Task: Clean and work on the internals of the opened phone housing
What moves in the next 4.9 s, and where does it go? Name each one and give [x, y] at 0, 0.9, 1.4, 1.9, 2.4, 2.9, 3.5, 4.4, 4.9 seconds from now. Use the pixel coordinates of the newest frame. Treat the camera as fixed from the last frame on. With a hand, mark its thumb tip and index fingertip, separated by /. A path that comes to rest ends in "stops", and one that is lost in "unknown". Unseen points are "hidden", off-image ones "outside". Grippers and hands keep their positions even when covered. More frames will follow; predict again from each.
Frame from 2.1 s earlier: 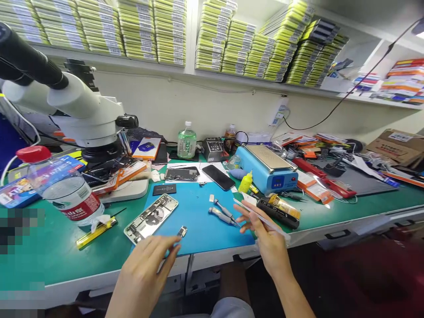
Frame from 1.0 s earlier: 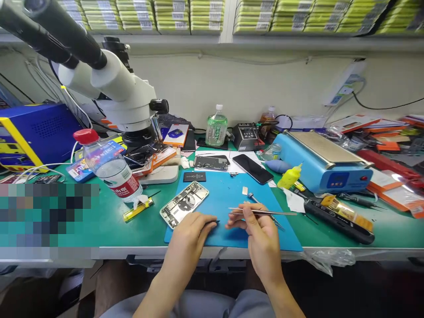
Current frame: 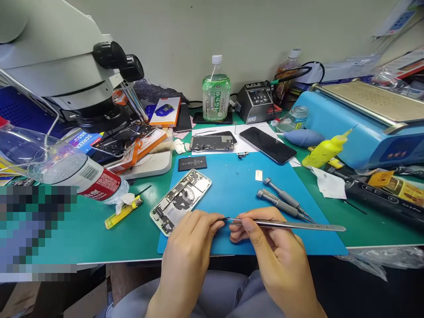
long metal tweezers: [286, 224] [275, 214] stops

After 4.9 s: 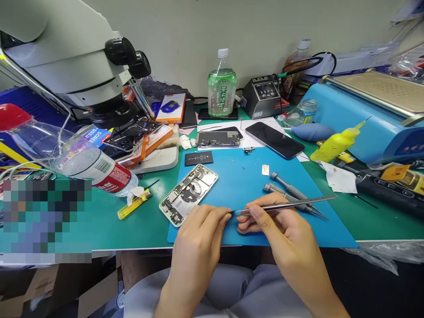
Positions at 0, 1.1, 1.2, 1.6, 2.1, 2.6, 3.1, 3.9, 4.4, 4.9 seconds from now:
long metal tweezers: [285, 205] [285, 204] [285, 204] [282, 203] [277, 198] [281, 202] [280, 201] [285, 204] [283, 205] [280, 203]

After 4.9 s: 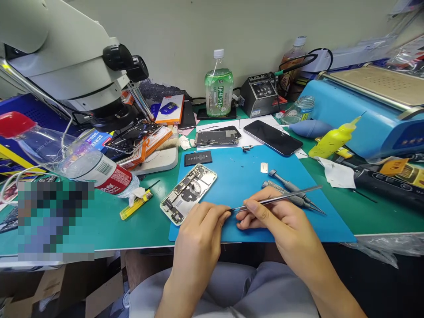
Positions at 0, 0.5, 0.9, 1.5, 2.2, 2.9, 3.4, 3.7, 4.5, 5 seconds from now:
opened phone housing: [189, 194] [189, 194] [189, 194] [189, 194] [192, 190] [197, 200] [191, 186] [192, 187] [200, 184] [202, 181]
long metal tweezers: [276, 199] [317, 209] [300, 210] [297, 200] [309, 219] [321, 228] [291, 232] [264, 224] [246, 199] [244, 195]
small black and silver phone component: [231, 210] [236, 233] [236, 242] [241, 201] [231, 191] stops
left hand: [223, 213]/[231, 212] [235, 234]/[238, 229] [233, 242]/[234, 231] [232, 207]/[238, 193] [179, 203]/[168, 183] [190, 197]/[190, 203] [186, 203]/[178, 205] [186, 203]/[180, 205] [187, 205]/[181, 209] [188, 206]/[182, 207]
right hand: [247, 200]/[244, 210] [290, 202]/[280, 204] [282, 203]/[278, 202] [297, 196]/[300, 193] [274, 205]/[267, 193] [284, 205]/[268, 192] [255, 220]/[242, 219] [226, 215]/[215, 221] [216, 204]/[209, 215] [214, 204]/[209, 213]

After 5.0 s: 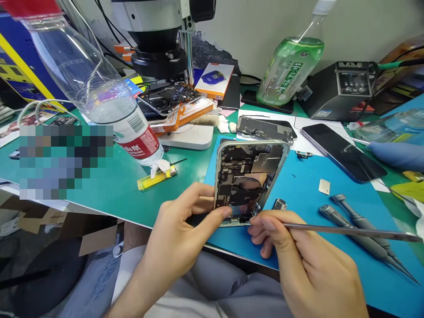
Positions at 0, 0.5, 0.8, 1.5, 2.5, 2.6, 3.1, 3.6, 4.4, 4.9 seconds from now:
long metal tweezers: [338, 231] [333, 224] [329, 227] [317, 221] [313, 219] [311, 217] [324, 222] [313, 220] [312, 217] [324, 233]
left hand: [227, 207]/[221, 207] [228, 208]/[223, 207] [229, 206]/[223, 203] [228, 206]/[220, 202] [228, 204]/[219, 197] [228, 205]/[219, 198] [228, 205]/[219, 198] [228, 206]/[220, 198] [229, 206]/[221, 200] [229, 210]/[217, 208]
right hand: [270, 220]/[255, 227] [268, 216]/[254, 224] [265, 219]/[252, 228] [267, 214]/[253, 227] [265, 212]/[251, 226] [266, 213]/[252, 227] [275, 212]/[257, 226] [268, 215]/[251, 225] [269, 213]/[252, 225] [271, 225]/[254, 229]

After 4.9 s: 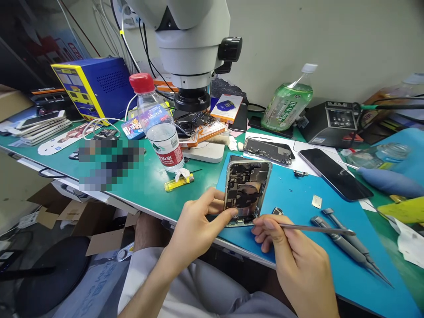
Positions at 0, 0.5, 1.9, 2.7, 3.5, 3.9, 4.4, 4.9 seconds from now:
opened phone housing: [246, 193] [252, 195] [247, 194] [243, 194] [237, 198] [240, 216] [246, 216] [251, 212]
long metal tweezers: [303, 228] [300, 229] [294, 222] [290, 232] [385, 265] [408, 296] outside [411, 301]
left hand: [236, 210]/[228, 208] [237, 214]/[230, 215] [237, 213]/[225, 214] [237, 212]/[224, 213] [232, 206]/[221, 179] [238, 234]/[241, 218] [232, 229]/[251, 226] [241, 218]/[253, 214]
right hand: [267, 221]/[255, 226] [263, 220]/[252, 225] [266, 218]/[255, 227] [265, 224]/[253, 231] [360, 250]/[322, 250] [365, 266]/[325, 251] [421, 287]/[358, 257] [380, 270]/[345, 250]

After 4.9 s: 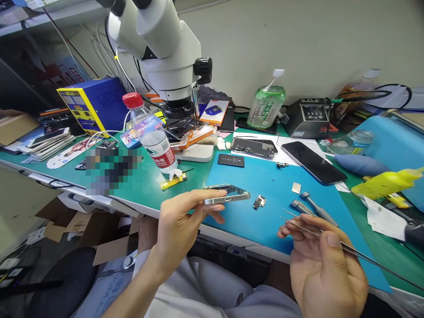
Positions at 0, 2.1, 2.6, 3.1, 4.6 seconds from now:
opened phone housing: [225, 193] [222, 174] [223, 170] [226, 169] [221, 174]
long metal tweezers: [348, 248] hidden hidden hidden [253, 189]
left hand: [218, 199]/[226, 195] [203, 195]/[207, 194] stops

